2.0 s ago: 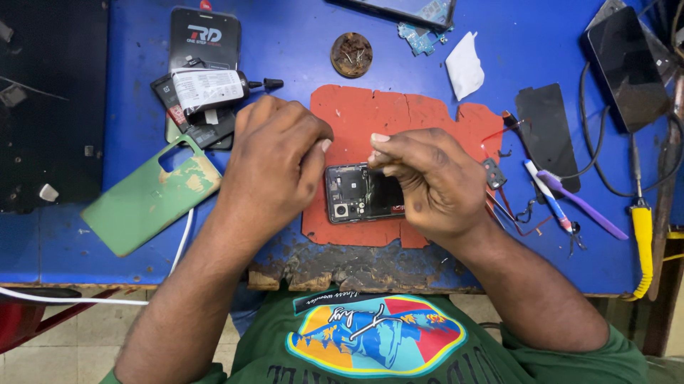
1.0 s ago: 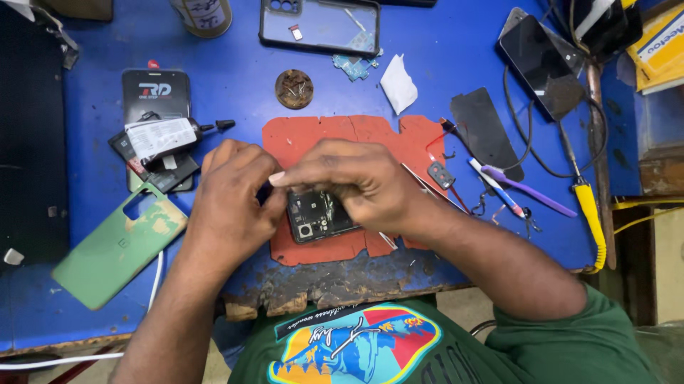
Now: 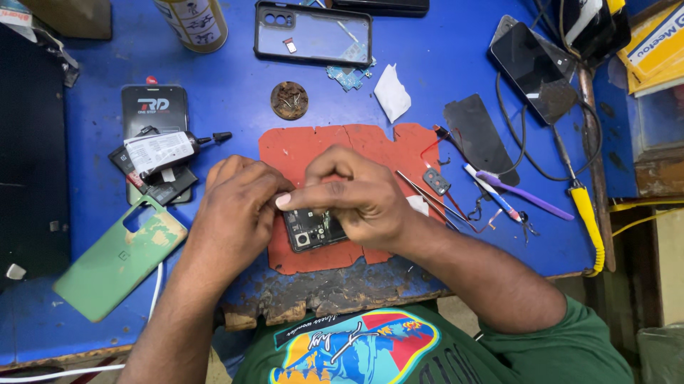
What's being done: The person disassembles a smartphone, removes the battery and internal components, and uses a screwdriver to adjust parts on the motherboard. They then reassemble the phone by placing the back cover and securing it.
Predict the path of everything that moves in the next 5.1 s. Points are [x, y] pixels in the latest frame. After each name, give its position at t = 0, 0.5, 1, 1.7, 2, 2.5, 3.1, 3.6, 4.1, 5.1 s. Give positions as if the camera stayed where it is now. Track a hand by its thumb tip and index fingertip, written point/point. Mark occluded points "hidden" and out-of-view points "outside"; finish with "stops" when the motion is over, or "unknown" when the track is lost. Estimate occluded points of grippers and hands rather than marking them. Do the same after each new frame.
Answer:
gold precision screwdriver: hidden hidden [302, 196] hidden hidden hidden hidden hidden [290, 203] [279, 223]
left hand: [276, 200]/[285, 188] [282, 204]/[282, 196] [288, 211]/[282, 202] [270, 210]/[274, 201] [270, 211]/[279, 193] [271, 209]/[273, 196] [269, 208]/[275, 197] [267, 202]/[271, 189] [274, 208]/[271, 202] [272, 191]/[262, 196]
right hand: [324, 203]/[289, 198] [330, 199]/[290, 186] [317, 186]/[302, 167] [298, 211]/[264, 203] [293, 208]/[257, 206] [297, 208]/[255, 197] [296, 205]/[257, 193] [301, 206]/[257, 197] [320, 196]/[277, 179] [288, 227]/[260, 232]

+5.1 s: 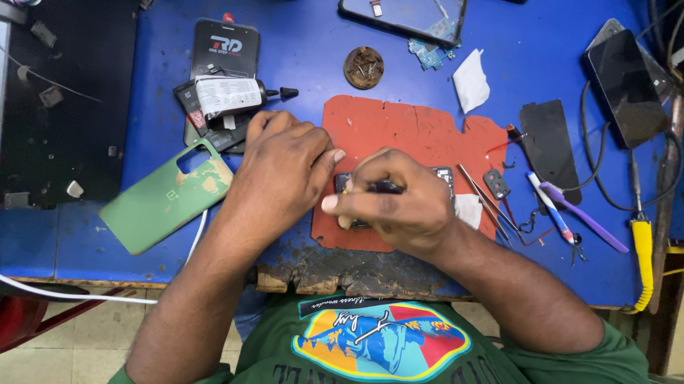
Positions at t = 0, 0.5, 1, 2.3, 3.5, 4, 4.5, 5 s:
left hand: [335, 154]/[322, 157] [329, 154]/[334, 151] [327, 157]/[337, 150] [325, 171]/[326, 164] [316, 167]/[324, 165] [327, 162]/[330, 162] stops
right hand: [350, 197]/[330, 198] [362, 196]/[324, 184] [356, 203]/[328, 192] [375, 188]/[345, 174] [352, 208]/[331, 201] [334, 244]/[321, 230] [348, 238]/[330, 223] [340, 239]/[324, 221]

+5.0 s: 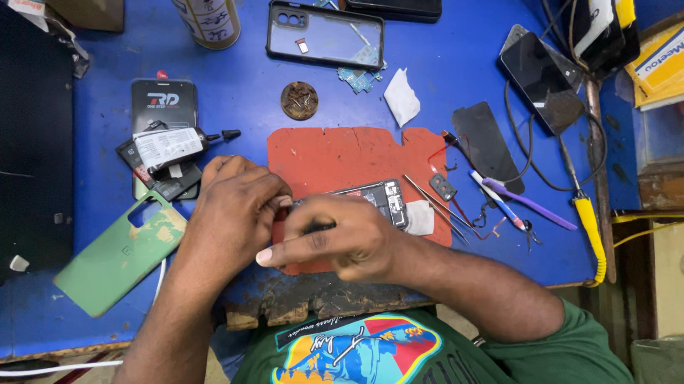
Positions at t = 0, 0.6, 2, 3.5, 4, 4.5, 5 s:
gold precision screwdriver: hidden hidden hidden hidden hidden [320, 216] [331, 204]
left hand: [278, 199]/[281, 198] [282, 201]/[282, 199] [289, 211]/[285, 205] [287, 212]/[287, 201] [276, 210]/[282, 201] [293, 213]/[289, 207] [302, 220]/[295, 212]
right hand: [292, 269]/[267, 255] [293, 268]/[264, 254] [325, 233]/[299, 226] [294, 273]/[265, 271] [292, 275]/[266, 259] [331, 213]/[329, 202] [333, 203]/[339, 187]

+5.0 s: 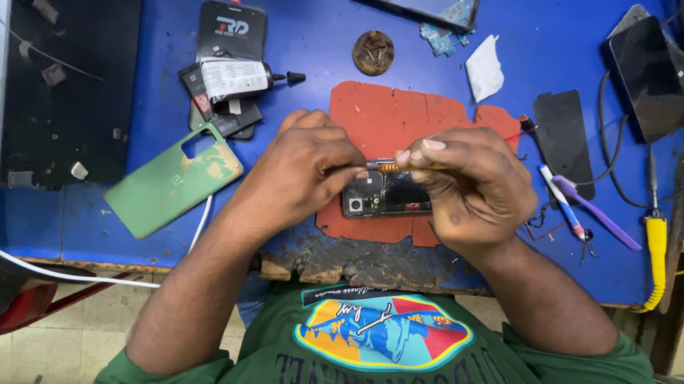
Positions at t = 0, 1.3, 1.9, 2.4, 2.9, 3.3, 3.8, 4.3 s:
left hand: [362, 178]/[357, 168] [354, 165]/[352, 155] [352, 161]/[353, 154] [352, 162]/[353, 155] [351, 164]/[351, 156] [353, 164]/[351, 157] [353, 164]/[348, 157] [369, 186]/[363, 174]
right hand: [410, 166]/[428, 148] [377, 235]/[341, 248] [381, 231]/[339, 234] [380, 235]/[346, 233] [378, 233]/[340, 236] [376, 231]/[340, 231] [404, 207]/[378, 195] [419, 165]/[435, 157]

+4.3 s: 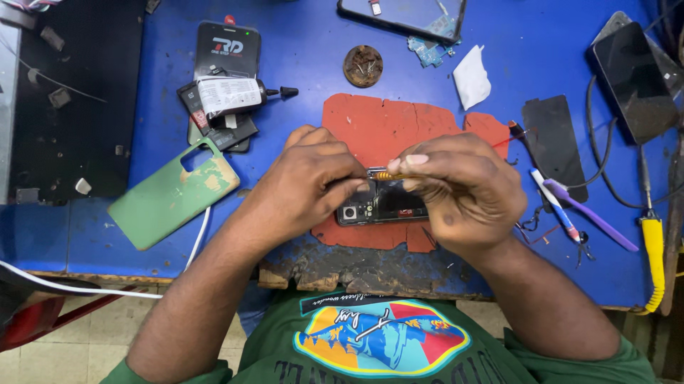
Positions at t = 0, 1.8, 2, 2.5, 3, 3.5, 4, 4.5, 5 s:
gold precision screwdriver: [398, 174] outside outside [450, 215] [424, 219] [430, 215] [424, 218] [421, 221] [415, 222]
black motherboard cover with foil flap: [376, 199] [376, 199] [376, 199] [376, 199] [372, 181] [372, 181] [381, 183] stops
left hand: [363, 192]/[357, 181] [444, 18]/[415, 14] [343, 137]/[333, 134] [345, 209]/[346, 174] [362, 219]/[362, 153] [350, 203]/[352, 149] [342, 181]/[347, 168] [337, 181]/[343, 173] [359, 207]/[363, 153]
right hand: [407, 169]/[420, 159] outside outside/[634, 120] [440, 221]/[418, 183] [413, 230]/[395, 190] [416, 225]/[400, 188] [409, 229]/[391, 195] [409, 231]/[388, 192] [397, 238]/[385, 187]

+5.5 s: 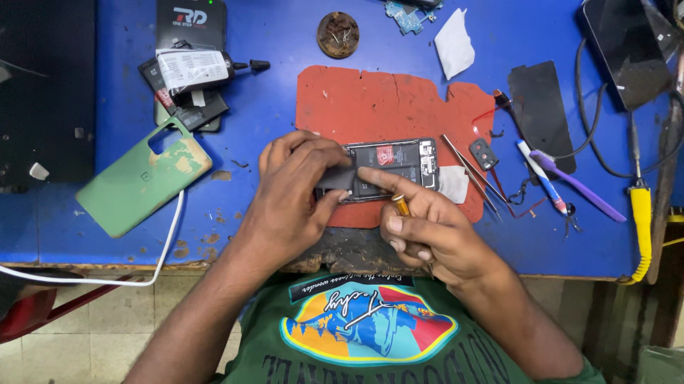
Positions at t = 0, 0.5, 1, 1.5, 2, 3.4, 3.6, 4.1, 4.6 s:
gold precision screwdriver: [403, 209] [405, 204] [404, 216] [402, 218] [404, 215] [478, 211] [497, 217] [484, 221] [485, 204]
black motherboard cover with foil flap: [344, 174] [338, 175] [356, 175] [355, 175] [355, 180] [314, 93] stops
left hand: [340, 199]/[342, 159] [346, 215]/[331, 122] [346, 216]/[333, 121] [346, 216]/[332, 121] [347, 216]/[336, 125] [313, 185]/[306, 142] [328, 207]/[307, 140] [335, 213]/[316, 142] [328, 215]/[310, 143]
right hand: [392, 220]/[365, 178] [399, 209]/[366, 180] [398, 224]/[362, 198] [389, 225]/[361, 196] [395, 226]/[369, 197] [454, 199]/[452, 188] [484, 214]/[465, 201] [533, 235]/[492, 213] [526, 228]/[510, 203]

